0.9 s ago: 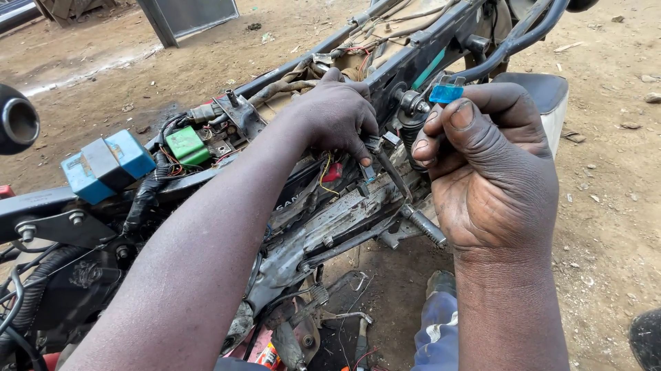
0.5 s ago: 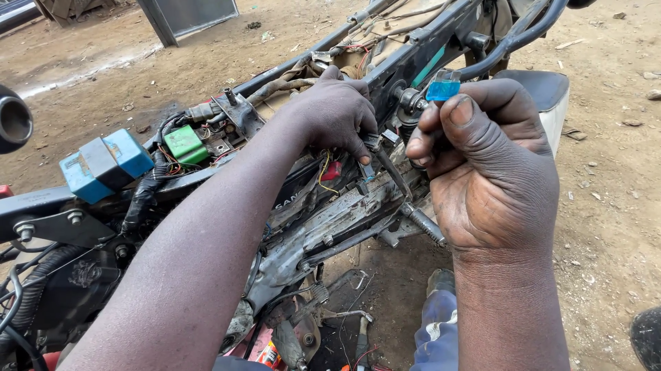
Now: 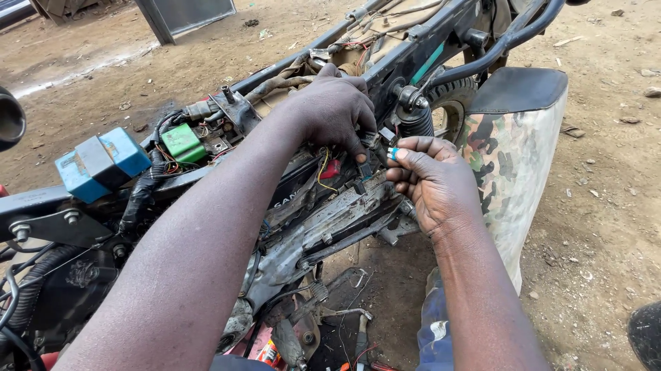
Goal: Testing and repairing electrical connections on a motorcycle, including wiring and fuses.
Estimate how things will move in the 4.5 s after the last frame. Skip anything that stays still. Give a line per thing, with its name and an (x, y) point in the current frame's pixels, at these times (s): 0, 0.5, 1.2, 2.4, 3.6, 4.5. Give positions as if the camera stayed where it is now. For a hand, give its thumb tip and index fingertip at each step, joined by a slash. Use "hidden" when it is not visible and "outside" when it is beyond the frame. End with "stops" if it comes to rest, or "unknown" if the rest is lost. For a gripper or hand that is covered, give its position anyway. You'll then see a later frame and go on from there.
small grey fuse holder: (370, 139) (373, 140) (375, 141) (374, 141) (386, 135) (378, 140)
left hand: (359, 164)/(367, 138) (360, 166)/(372, 142) (364, 166)/(370, 142) (366, 164)/(374, 142) (360, 162)/(368, 140) (370, 148)/(385, 132)
right hand: (403, 153)/(407, 144) (397, 147)/(393, 149) (399, 145)/(399, 148) (385, 146)/(382, 141) (405, 145)/(400, 138) (390, 148)/(387, 152)

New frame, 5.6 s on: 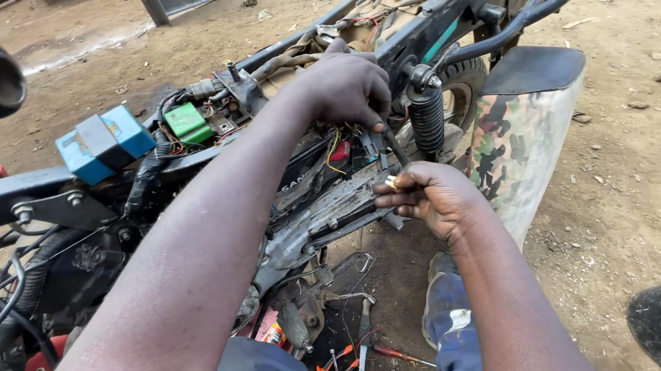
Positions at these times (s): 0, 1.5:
yellow blade fuse: (391, 182) (423, 123)
left hand: (380, 132)/(380, 117) (373, 147)/(388, 119)
right hand: (408, 179)/(403, 178) (435, 130)/(435, 126)

